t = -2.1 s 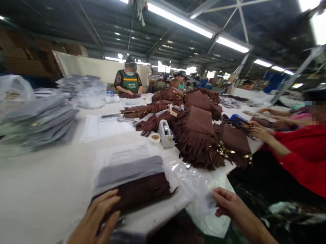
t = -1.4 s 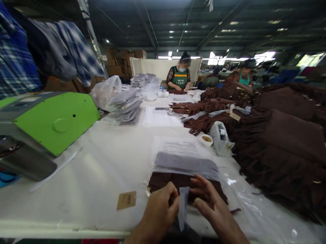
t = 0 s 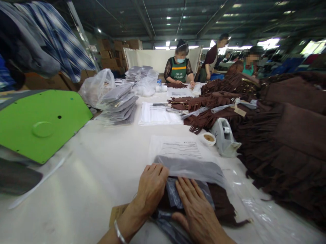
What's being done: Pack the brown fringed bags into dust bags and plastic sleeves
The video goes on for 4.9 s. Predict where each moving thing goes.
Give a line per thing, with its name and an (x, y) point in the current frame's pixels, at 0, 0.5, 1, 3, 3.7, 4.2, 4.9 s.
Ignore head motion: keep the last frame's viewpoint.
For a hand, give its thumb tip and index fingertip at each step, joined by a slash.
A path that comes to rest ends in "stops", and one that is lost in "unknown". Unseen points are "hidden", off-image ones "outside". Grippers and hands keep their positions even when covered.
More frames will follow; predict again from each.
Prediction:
brown fringed bag with tag: (190, 181) (190, 181) (186, 184) (180, 180) (177, 161) (177, 158) (181, 159)
translucent plastic sleeve: (184, 159) (184, 161) (183, 163) (178, 170) (176, 155) (177, 158) (181, 164)
small translucent dust bag: (187, 193) (184, 190) (178, 163) stops
left hand: (164, 175)/(165, 178) (151, 181)/(154, 177) (148, 181)/(148, 184) (142, 194)/(138, 202) (208, 189)/(208, 190) (211, 183)/(212, 182) (143, 174)/(146, 170)
right hand: (175, 209)/(175, 185) (189, 215)/(184, 195) (223, 219)/(218, 207) unknown

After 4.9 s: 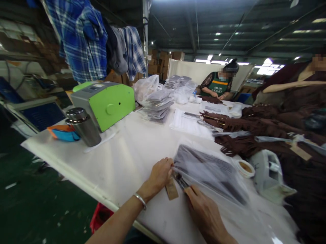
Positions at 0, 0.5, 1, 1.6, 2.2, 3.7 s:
brown fringed bag with tag: (209, 173) (204, 170) (204, 168) (203, 169) (205, 170) (203, 167)
translucent plastic sleeve: (209, 178) (203, 173) (201, 170) (203, 172) (204, 174) (201, 173)
left hand: (170, 170)/(173, 167) (168, 166)/(169, 166) (166, 165)/(167, 164) (166, 164)/(167, 164) (168, 163)/(169, 166) (199, 208)/(202, 208)
right hand: (191, 196)/(184, 197) (177, 189)/(166, 183) (170, 186)/(168, 189) (170, 186)/(171, 190) (175, 177)/(179, 184) (238, 205)/(235, 188)

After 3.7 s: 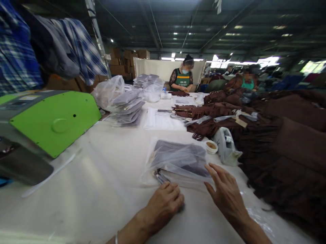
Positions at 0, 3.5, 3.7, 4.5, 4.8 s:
brown fringed bag with tag: (179, 159) hidden hidden (178, 166) (178, 166)
translucent plastic sleeve: (177, 166) (174, 171) (172, 175) (178, 189) (174, 188)
left hand: (180, 202)/(183, 199) (136, 201)/(146, 188) (128, 201)/(135, 196) (129, 210)/(128, 203) (128, 207)/(131, 199)

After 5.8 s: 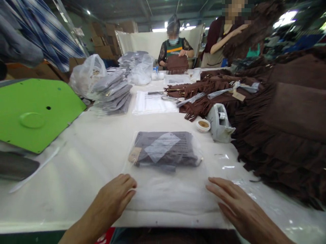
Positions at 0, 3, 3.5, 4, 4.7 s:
translucent plastic sleeve: (167, 171) (179, 139) (164, 162) (168, 161) (170, 159)

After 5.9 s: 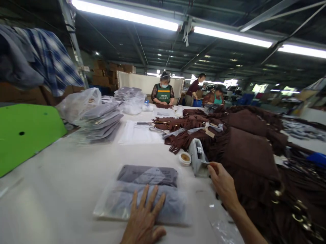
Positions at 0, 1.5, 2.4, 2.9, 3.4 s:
right hand: (207, 166)/(206, 167) (164, 192)/(159, 187) (202, 147)/(204, 148) (205, 176)/(210, 184) (135, 188)/(138, 192)

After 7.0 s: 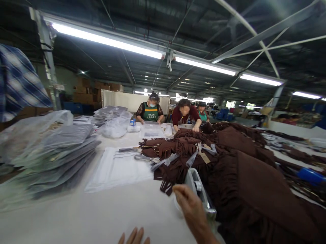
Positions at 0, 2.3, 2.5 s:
brown fringed bag: (265, 193) (179, 206) outside
right hand: (175, 193)/(173, 191) (213, 224)/(197, 197) outside

